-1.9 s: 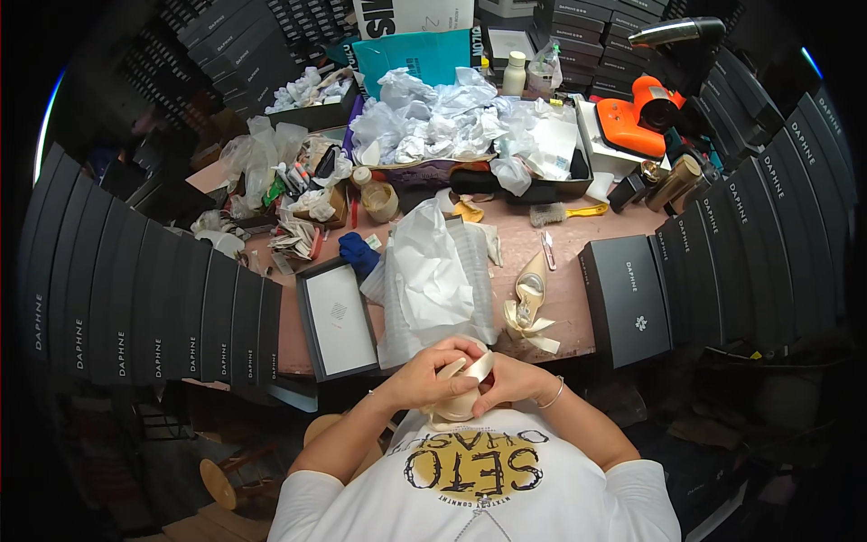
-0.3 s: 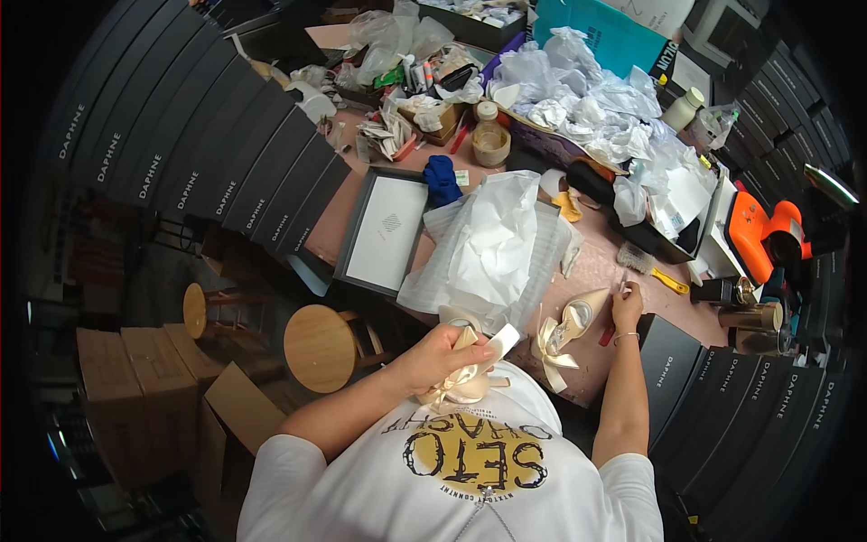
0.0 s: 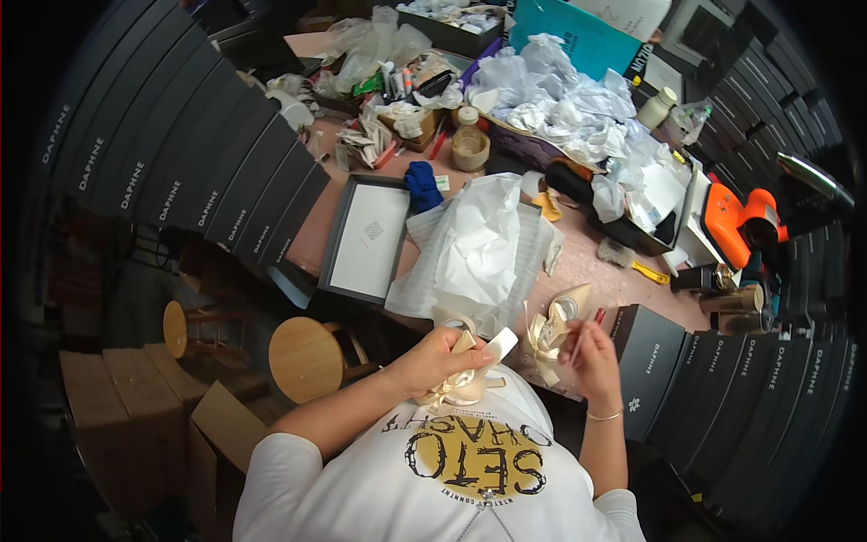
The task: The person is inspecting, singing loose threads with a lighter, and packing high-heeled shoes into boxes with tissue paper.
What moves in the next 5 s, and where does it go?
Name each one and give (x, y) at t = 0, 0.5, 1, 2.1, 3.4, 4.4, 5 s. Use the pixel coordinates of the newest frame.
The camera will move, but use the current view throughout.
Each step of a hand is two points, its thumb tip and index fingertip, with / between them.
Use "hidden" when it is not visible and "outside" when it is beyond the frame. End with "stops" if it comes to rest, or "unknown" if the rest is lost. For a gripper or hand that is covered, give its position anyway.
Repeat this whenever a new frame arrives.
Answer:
cream high-heeled shoe with ribbon bow: (461, 370) (463, 370) (457, 374) (456, 375) (459, 378) (463, 390) (422, 459)
pink thread snips: (591, 329) (507, 388) (503, 389) (500, 381) (495, 384) (575, 257) hidden
red lighter: (605, 326) (605, 326) (605, 326) (605, 326) (605, 326) (605, 326) (558, 328)
left hand: (491, 357)/(493, 361) (491, 373)/(491, 377) (495, 376)/(496, 381) (490, 378)/(489, 381) (488, 386)/(488, 392) (486, 381)/(485, 384) (417, 436)/(435, 434)
right hand: (584, 330)/(567, 328) (507, 396)/(495, 388) (506, 391)/(491, 386) (499, 393)/(487, 386) (499, 393)/(486, 395) (599, 294)/(612, 282) (562, 298)/(559, 278)

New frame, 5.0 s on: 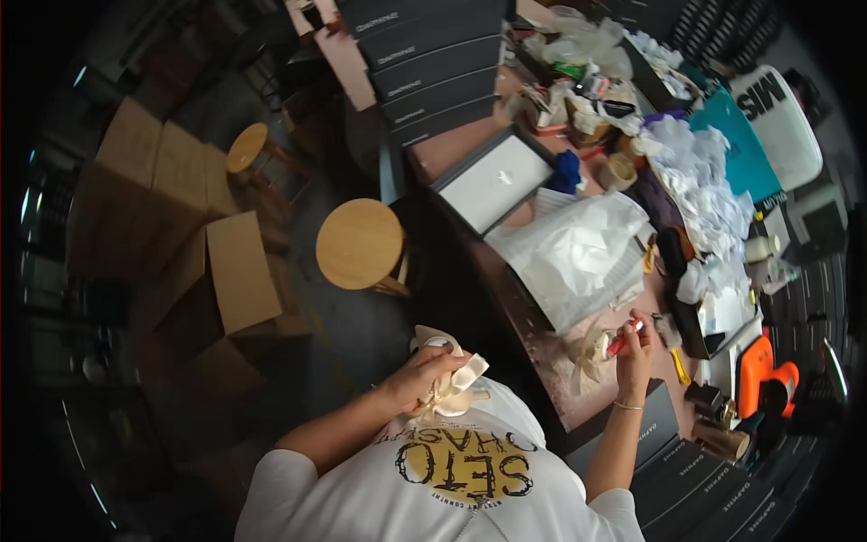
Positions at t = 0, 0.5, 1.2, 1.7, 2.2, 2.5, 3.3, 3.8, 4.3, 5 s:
cream high-heeled shoe with ribbon bow: (447, 379) (281, 394) (210, 428) (195, 458) (158, 435) (149, 443) (129, 443) (125, 450) (120, 450) (116, 448)
red lighter: (623, 339) (311, 346) (221, 384) (192, 388) (172, 391) (149, 426) (130, 428) (123, 437) (119, 438) (114, 440)
left hand: (461, 354)/(473, 365) (281, 381)/(291, 377) (202, 417)/(209, 413) (187, 449)/(193, 446) (151, 428)/(156, 426) (144, 437)/(147, 435) (126, 439)/(128, 437) (121, 445)/(124, 445) (118, 446)/(119, 445) (114, 444)/(115, 444)
right hand: (627, 325)/(632, 309) (307, 342)/(305, 336) (219, 384)/(221, 387) (250, 353)/(254, 351) (173, 391)/(176, 392) (147, 425)/(150, 428) (129, 430)/(131, 430) (121, 436)/(124, 438) (118, 438)/(120, 438) (113, 439)/(116, 440)

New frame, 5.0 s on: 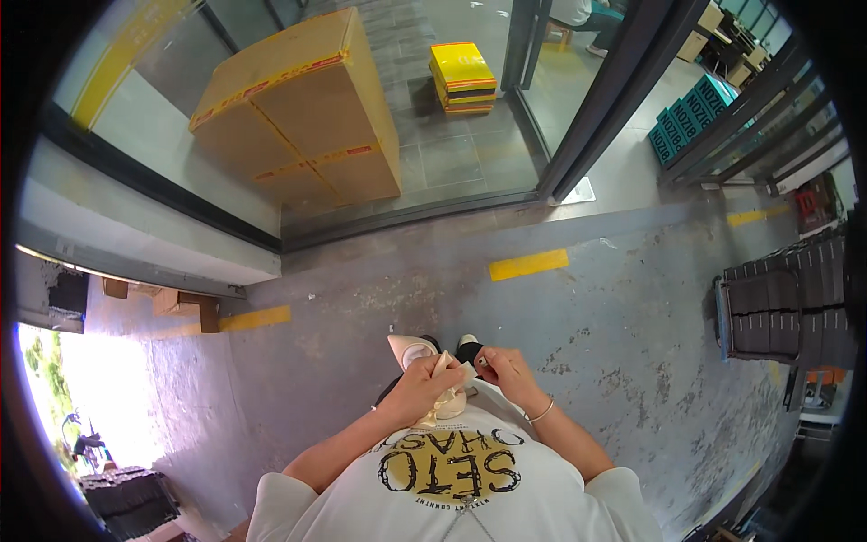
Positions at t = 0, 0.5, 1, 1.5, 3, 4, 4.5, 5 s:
cream high-heeled shoe with ribbon bow: (432, 375) (427, 357) (426, 352) (425, 352) outside outside outside outside
red lighter: (484, 363) (478, 346) (473, 346) (472, 355) outside outside outside outside
left hand: (461, 370)/(461, 380) (456, 357)/(456, 366) (458, 351)/(456, 361) (458, 349)/(454, 363) outside outside outside outside
right hand: (488, 348)/(481, 372) (482, 333)/(474, 355) (475, 327)/(471, 353) (477, 339)/(473, 365) outside outside outside outside

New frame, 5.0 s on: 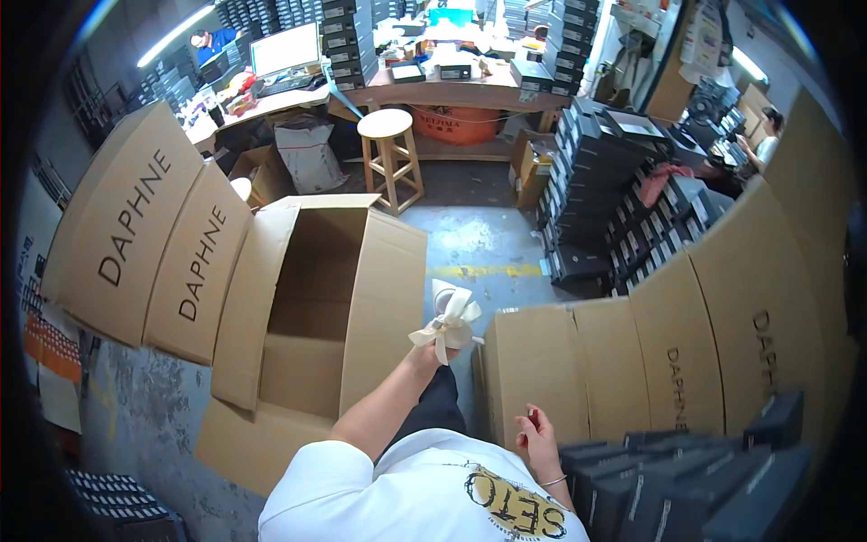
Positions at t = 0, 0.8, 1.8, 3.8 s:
cream high-heeled shoe with ribbon bow: (450, 320) (429, 113) (439, 49) (426, 31)
red lighter: (530, 416) hidden (485, 89) (425, 60)
left hand: (445, 308)/(456, 306) (426, 140)/(436, 139) (434, 66)/(438, 68) (428, 52)/(424, 56)
right hand: (525, 417)/(526, 407) (534, 314)/(535, 316) (486, 81)/(483, 83) (433, 47)/(432, 44)

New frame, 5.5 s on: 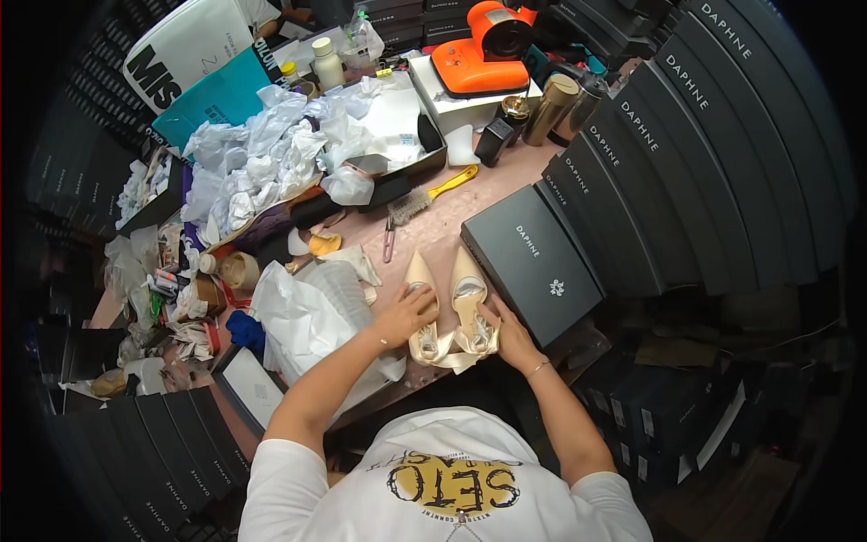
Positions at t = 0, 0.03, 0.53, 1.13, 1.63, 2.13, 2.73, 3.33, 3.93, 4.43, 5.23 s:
cream high-heeled shoe with ribbon bow: (470, 305) (472, 307) (470, 301) (390, 345) (468, 297) (457, 310) (457, 310) (457, 310) (457, 310) (457, 282) (448, 300)
cream high-heeled shoe with ribbon bow: (424, 312) (428, 311) (369, 316) (338, 363) (365, 352) (380, 407) (343, 399) (410, 408) hidden hidden hidden
white translucent shoe bag: (301, 318) (301, 318) (301, 318) (301, 318) (301, 318) (301, 318) (293, 304) (346, 355) (551, 252) (530, 253) (530, 253)
white translucent shoe bag: hidden hidden hidden hidden hidden hidden (311, 360) (311, 360) (311, 360) (321, 331) (310, 346)
left hand: (419, 321)/(436, 309) (422, 322)/(440, 311) (388, 352)/(392, 343) (345, 363)/(368, 353) (377, 357)/(393, 349) (381, 422)/(384, 389) (270, 345)/(270, 330) (358, 432)/(348, 423) (452, 376)/(454, 347) (312, 329)/(313, 321) (317, 362)/(312, 355)
right hand: (497, 330)/(487, 310) (490, 325)/(478, 306) (463, 344)/(463, 335) (400, 342)/(383, 352) (456, 302)/(467, 301) (439, 423)/(404, 392) (405, 424)/(371, 392) (428, 401)/(397, 377) (541, 298)/(542, 279) (452, 307)/(459, 284) (480, 332)/(482, 295)

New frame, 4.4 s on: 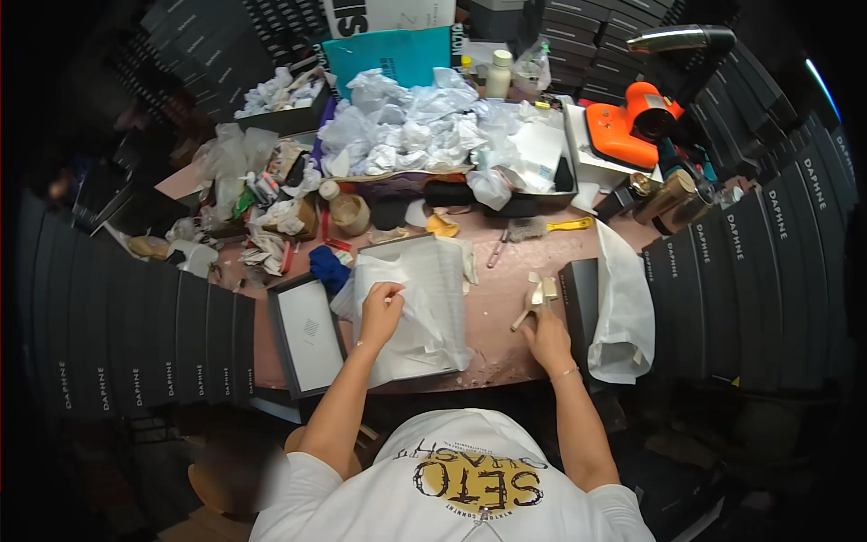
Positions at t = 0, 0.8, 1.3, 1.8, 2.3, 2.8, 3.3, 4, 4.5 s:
cream high-heeled shoe with ribbon bow: (539, 309) (524, 322) (534, 340) (483, 325) (497, 334) (511, 343) hidden hidden hidden
white translucent shoe bag: (406, 301) (395, 308) (395, 320) (401, 306) (458, 313) (495, 343) (393, 298) (401, 298) hidden
white ribbed wrapping sheet: (417, 314) (417, 314) (417, 314) (417, 314) (417, 314) (417, 314) (417, 314) (344, 313) (412, 300)
left hand: (397, 296)/(399, 290) (390, 327)/(390, 318) (399, 302)/(397, 290) (383, 284)/(381, 272) (477, 391)/(495, 376) (482, 451)/(502, 432) (413, 349)/(395, 324) (349, 346)/(353, 337) (426, 323)/(416, 298)
right hand: (527, 329)/(540, 311) (540, 360)/(554, 328) (548, 379)/(550, 366) (529, 330)/(502, 325) (501, 361)/(497, 327) (507, 346)/(495, 322) (457, 365)/(445, 339) (416, 350)/(423, 328) (472, 310)/(472, 307)

